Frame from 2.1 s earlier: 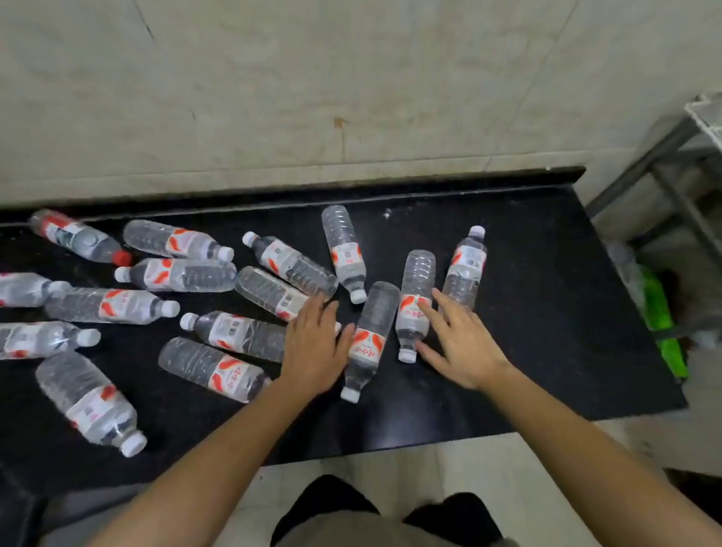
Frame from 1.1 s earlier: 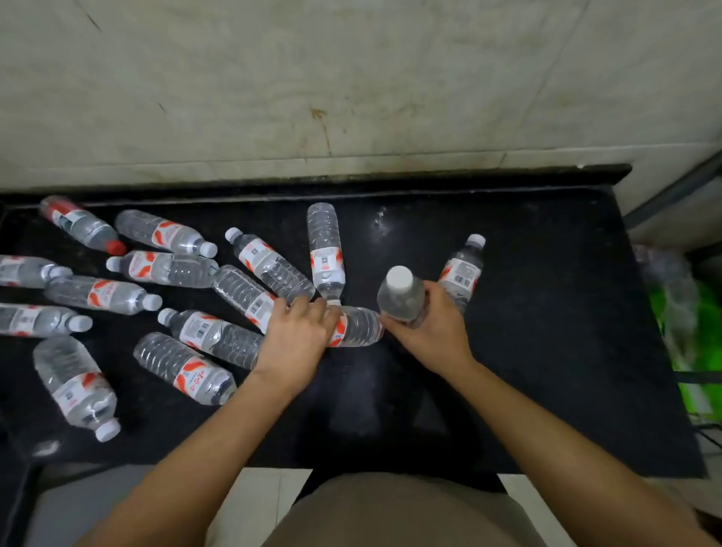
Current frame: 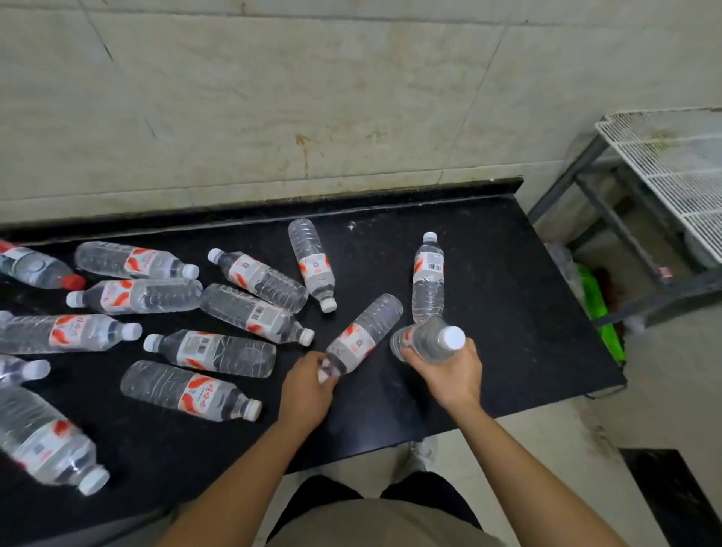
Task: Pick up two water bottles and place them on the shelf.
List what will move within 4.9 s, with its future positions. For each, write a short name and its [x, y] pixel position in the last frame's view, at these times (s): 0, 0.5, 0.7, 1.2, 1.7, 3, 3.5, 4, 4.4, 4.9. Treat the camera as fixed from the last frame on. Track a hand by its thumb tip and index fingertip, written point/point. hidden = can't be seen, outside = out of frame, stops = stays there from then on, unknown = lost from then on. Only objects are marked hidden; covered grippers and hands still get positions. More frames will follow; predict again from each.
clear water bottle with white cap: [361, 336] [352, 328] [370, 322] [470, 330] outside outside outside outside outside outside
clear water bottle with white cap: [426, 341] [417, 343] [418, 341] [535, 352] outside outside outside [715, 70] outside [721, 71]
left hand: [336, 376]/[326, 363] [367, 336]/[348, 305] [381, 335]/[372, 293] [486, 313]/[459, 283] outside outside outside outside outside outside
right hand: [403, 351]/[441, 334] [399, 376]/[426, 338] [412, 371]/[438, 335] [545, 374]/[567, 315] outside outside outside outside outside outside

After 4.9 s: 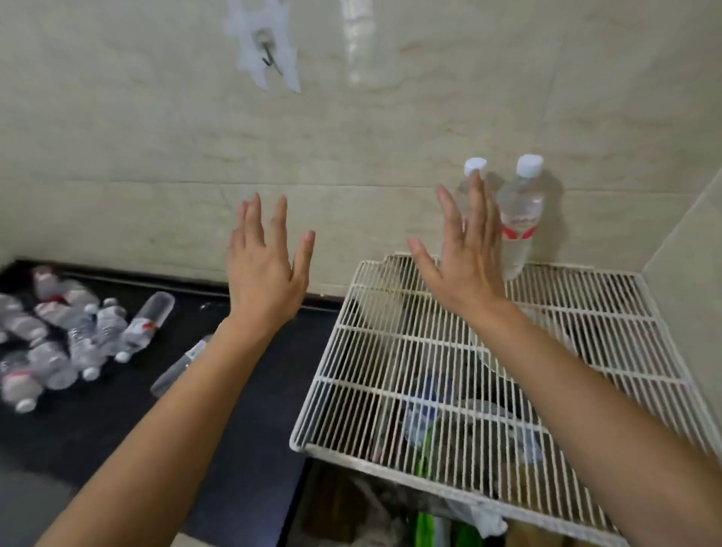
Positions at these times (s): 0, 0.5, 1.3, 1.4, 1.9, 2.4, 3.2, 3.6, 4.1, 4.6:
clear water bottle with white cap: [19, 382] [19, 382] [19, 382] [19, 382] [19, 382] [15, 378] outside outside [5, 386] outside
left hand: [305, 236]/[279, 204] [25, 353]/outside outside outside outside outside outside outside outside outside
right hand: [415, 237]/[445, 186] [173, 324]/[188, 261] outside outside outside outside/[20, 364] outside outside outside/[9, 384] outside

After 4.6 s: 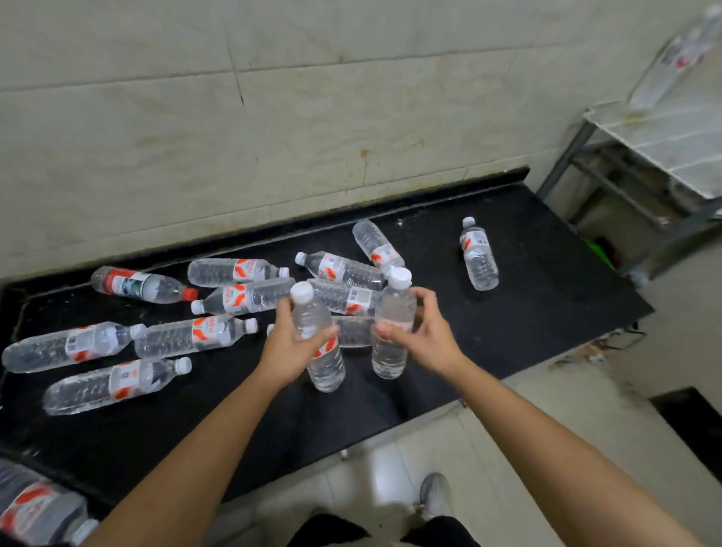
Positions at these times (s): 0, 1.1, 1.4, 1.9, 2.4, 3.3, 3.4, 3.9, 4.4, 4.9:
clear water bottle with white cap: [317, 337] outside outside outside outside [674, 52] [671, 53] [701, 44] [712, 44] [671, 57]
clear water bottle with white cap: [393, 324] outside outside outside outside [717, 50] [718, 50] outside outside outside
left hand: [338, 328]/[308, 299] outside outside outside outside [693, 36]/[677, 20] [691, 37]/[672, 23] outside/[692, 3] outside/[693, 22] [710, 2]/[683, 9]
right hand: [379, 329]/[403, 293] outside outside outside outside outside/[713, 34] outside/[713, 34] outside outside outside

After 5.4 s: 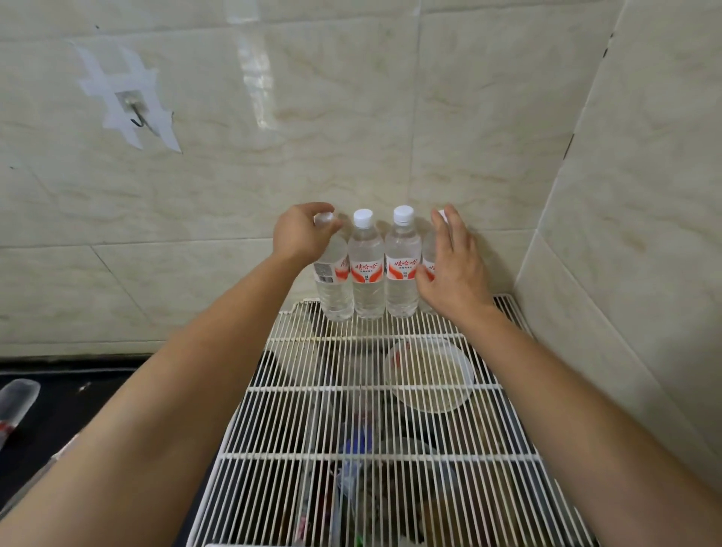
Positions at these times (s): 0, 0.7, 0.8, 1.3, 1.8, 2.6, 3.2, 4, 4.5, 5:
clear water bottle with white cap: [14, 408] [14, 408] [14, 408] [14, 408] [14, 408] [14, 408] [10, 424] outside outside outside
clear water bottle with white cap: [80, 451] [80, 451] [80, 451] [80, 451] [80, 451] [55, 472] [97, 466] [56, 494] [42, 484] [47, 494]
left hand: [340, 219]/[329, 208] [331, 228]/[324, 209] [320, 220]/[300, 199] [79, 348]/[53, 312] outside outside outside outside outside outside
right hand: [421, 266]/[440, 214] [425, 268]/[440, 212] [420, 257]/[438, 204] [221, 325]/[237, 271] outside [9, 472]/[45, 430] [25, 467]/[98, 447] outside/[30, 484] outside/[13, 468] outside/[2, 481]

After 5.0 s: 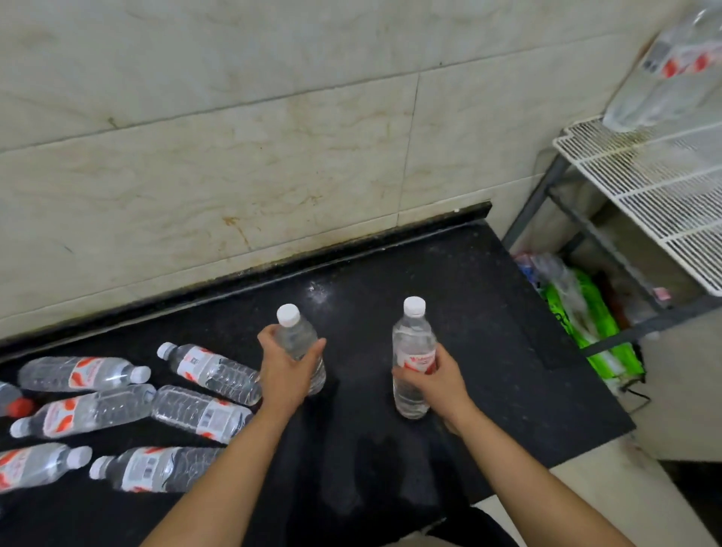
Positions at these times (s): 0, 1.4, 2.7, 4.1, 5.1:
clear water bottle with white cap: [300, 350] outside outside [684, 84] [690, 79]
clear water bottle with white cap: [413, 358] outside outside [714, 80] outside
left hand: [324, 344]/[282, 329] outside outside outside/[684, 63] [698, 113]/[654, 100]
right hand: [396, 375]/[409, 349] outside outside outside [706, 136]/[694, 99]

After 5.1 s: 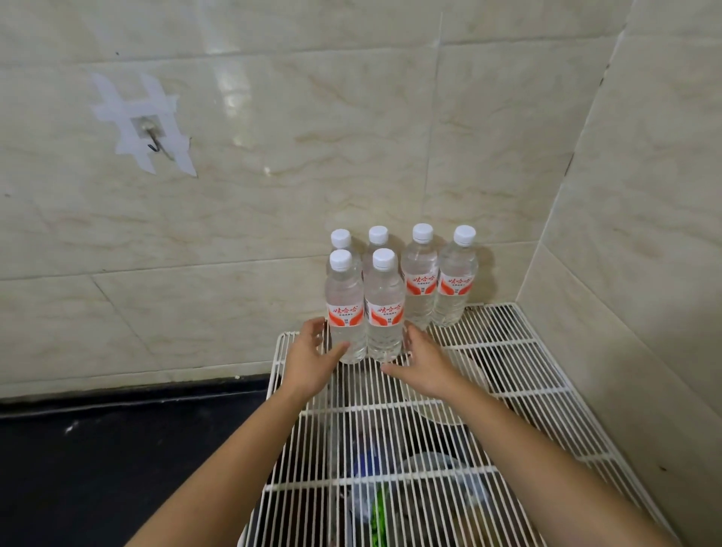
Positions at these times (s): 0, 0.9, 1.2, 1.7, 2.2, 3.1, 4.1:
left hand: [350, 342]/[325, 320] outside outside outside outside outside outside
right hand: [376, 366]/[395, 321] outside outside outside outside outside outside

